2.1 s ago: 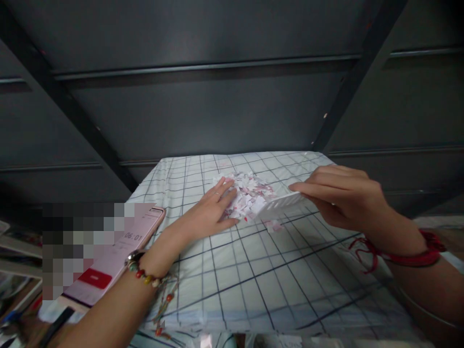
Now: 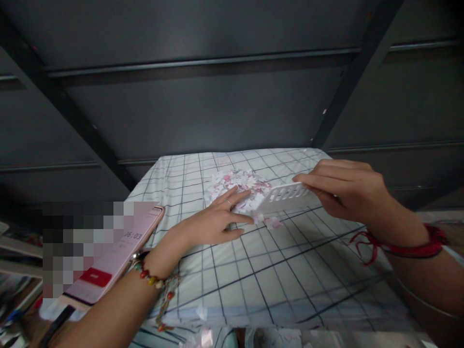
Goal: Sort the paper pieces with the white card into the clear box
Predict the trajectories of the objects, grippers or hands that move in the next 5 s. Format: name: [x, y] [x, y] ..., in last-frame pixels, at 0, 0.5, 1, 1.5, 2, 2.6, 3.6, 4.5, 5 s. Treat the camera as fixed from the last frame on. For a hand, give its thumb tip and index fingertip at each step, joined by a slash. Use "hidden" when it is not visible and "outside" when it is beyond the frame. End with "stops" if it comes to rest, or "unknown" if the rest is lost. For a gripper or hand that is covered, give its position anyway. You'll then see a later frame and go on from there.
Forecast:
white slotted plastic card: [286, 198] [289, 197] [277, 207] [273, 204] [270, 200] [266, 204] [272, 201] [268, 202] [303, 199]
pile of pink and white paper pieces: [241, 187] [244, 188] [247, 191] [246, 190] [246, 189] [246, 190] [246, 191] [247, 192] [251, 194]
left hand: [240, 232]/[256, 225] [239, 218]/[246, 217] [225, 202]/[231, 201] [224, 201]/[230, 199] [225, 202]/[232, 200] [225, 202]/[233, 199] [226, 202]/[233, 200] [225, 202]/[233, 200] [229, 203]/[237, 203]
right hand: [311, 186]/[294, 188] [314, 183]/[297, 187] [306, 191]/[291, 193] [302, 192]/[286, 194] [309, 189]/[289, 192] [303, 191]/[285, 194] [307, 189]/[286, 192] [303, 190]/[282, 194] [325, 178]/[311, 181]

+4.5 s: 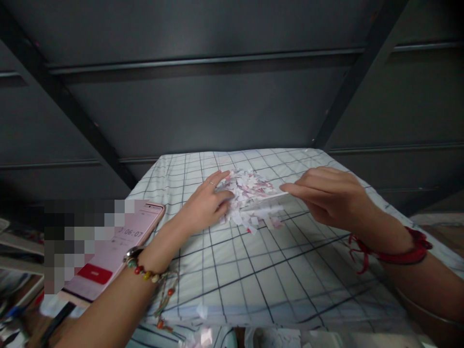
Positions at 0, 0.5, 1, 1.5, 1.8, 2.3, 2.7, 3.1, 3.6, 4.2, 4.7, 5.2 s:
white slotted plastic card: [270, 201] [304, 199] [299, 201] [289, 207] [293, 209] [301, 207] [300, 204] [297, 207] [283, 216] [286, 212] [289, 209] [281, 217]
small bunch of white paper pieces: hidden [256, 221] [255, 229] [253, 237] [250, 242] [249, 243] [249, 243] [250, 245] [249, 254] stops
right hand: [305, 190]/[284, 193] [328, 178]/[313, 181] [320, 187]/[309, 188] [311, 196]/[300, 198] [315, 198]/[303, 197] [319, 191]/[310, 193] [318, 188]/[308, 188] [314, 193]/[305, 196] [309, 202]/[295, 201] [311, 200]/[298, 201] [310, 198]/[298, 199] [308, 202]/[294, 202]

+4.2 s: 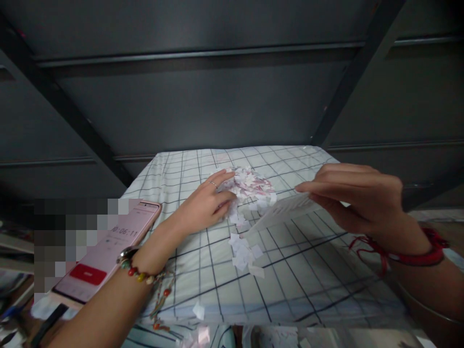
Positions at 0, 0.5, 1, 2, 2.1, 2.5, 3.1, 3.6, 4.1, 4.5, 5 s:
white slotted plastic card: [283, 211] [286, 208] [279, 216] [275, 216] [276, 213] [269, 216] [275, 213] [273, 220] [277, 218] [276, 215] [262, 230]
small bunch of white paper pieces: [245, 254] [245, 254] [245, 254] [245, 254] [245, 254] [245, 254] [245, 254] [245, 254] [245, 257] [245, 264] [245, 264]
right hand: [309, 198]/[295, 199] [308, 196]/[295, 197] [305, 201]/[291, 200] [305, 202]/[287, 201] [304, 200]/[287, 201] [303, 204]/[284, 205] [307, 202]/[287, 200] [305, 206]/[286, 203] [307, 206]/[289, 204] [306, 202]/[289, 201] [295, 216]/[275, 220]

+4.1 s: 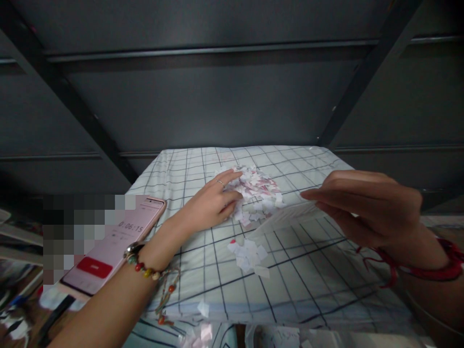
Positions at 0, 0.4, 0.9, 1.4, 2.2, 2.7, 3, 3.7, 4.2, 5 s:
white slotted plastic card: [286, 217] [285, 214] [272, 229] [290, 258] [337, 269] [303, 232] [308, 244] [303, 269] outside [273, 177]
pile of pink and white paper pieces: [257, 188] [257, 188] [257, 188] [257, 188] [257, 188] [257, 188] [257, 188] [257, 188] [257, 188] [256, 201]
small bunch of white paper pieces: [251, 256] [251, 263] [251, 263] [269, 278] [261, 256] [262, 250] [263, 265] [278, 283] outside outside
left hand: [233, 202]/[240, 204] [233, 202]/[240, 204] [230, 200]/[238, 201] [245, 225]/[254, 218] [246, 225]/[256, 221] [242, 228]/[253, 220] [240, 231]/[254, 221] [241, 230]/[255, 222] [252, 249]/[266, 233] [230, 195]/[236, 196]
right hand: [317, 206]/[299, 204] [316, 202]/[300, 200] [306, 216]/[286, 219] [339, 238]/[317, 243] [389, 251]/[358, 249] [352, 220]/[327, 225] [348, 225]/[324, 230] [352, 255]/[325, 260] outside/[431, 345] [301, 153]/[281, 156]

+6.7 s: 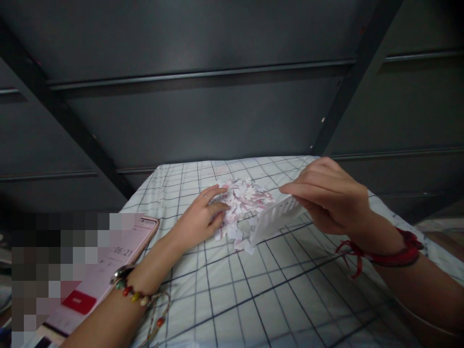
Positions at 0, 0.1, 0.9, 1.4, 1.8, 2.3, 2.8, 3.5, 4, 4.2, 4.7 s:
white slotted plastic card: [276, 218] [276, 218] [280, 230] [275, 220] [275, 219] [283, 217] [277, 217] [286, 215] [290, 220] [290, 219] [296, 216]
pile of pink and white paper pieces: [244, 203] [244, 203] [236, 199] stops
left hand: [221, 213]/[231, 212] [222, 213]/[230, 212] [229, 220]/[236, 219] [229, 220]/[236, 219] [230, 225]/[239, 222] [235, 238]/[248, 237] [235, 239]/[248, 238] [236, 245]/[251, 243] [238, 250]/[251, 247] stops
right hand: [296, 196]/[279, 199] [297, 196]/[280, 199] [298, 205]/[284, 209] [296, 198]/[282, 202] [295, 198]/[284, 204] [303, 195]/[291, 198] [301, 196]/[286, 200] [307, 196]/[295, 199] [310, 200]/[296, 201] [309, 197]/[296, 201] [310, 196]/[299, 199]

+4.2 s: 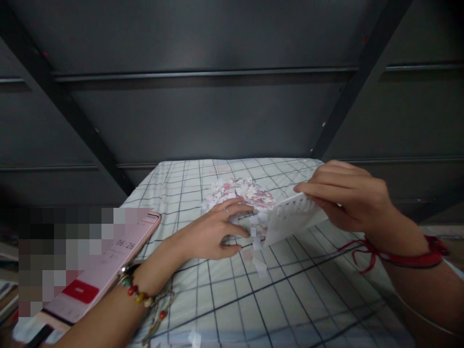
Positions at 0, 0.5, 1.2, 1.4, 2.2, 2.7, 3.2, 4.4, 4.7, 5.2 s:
white slotted plastic card: [291, 217] [297, 214] [297, 216] [308, 205] [287, 210] [298, 206] [296, 210] [295, 212] [294, 218] [292, 238]
left hand: [239, 248]/[252, 243] [240, 246]/[252, 243] [247, 253]/[253, 251] [243, 249]/[252, 247] [245, 250]/[249, 251] [248, 252]/[258, 245] [250, 254]/[261, 245] [246, 249]/[257, 244] [246, 251]/[254, 242] [243, 252]/[248, 245]
right hand: [310, 196]/[298, 199] [311, 195]/[300, 197] [316, 195]/[307, 200] [327, 183]/[315, 189] [307, 192]/[294, 195] [321, 186]/[305, 191] [319, 188]/[304, 194] [313, 193]/[301, 198] [310, 197]/[299, 201] [302, 205]/[295, 213]

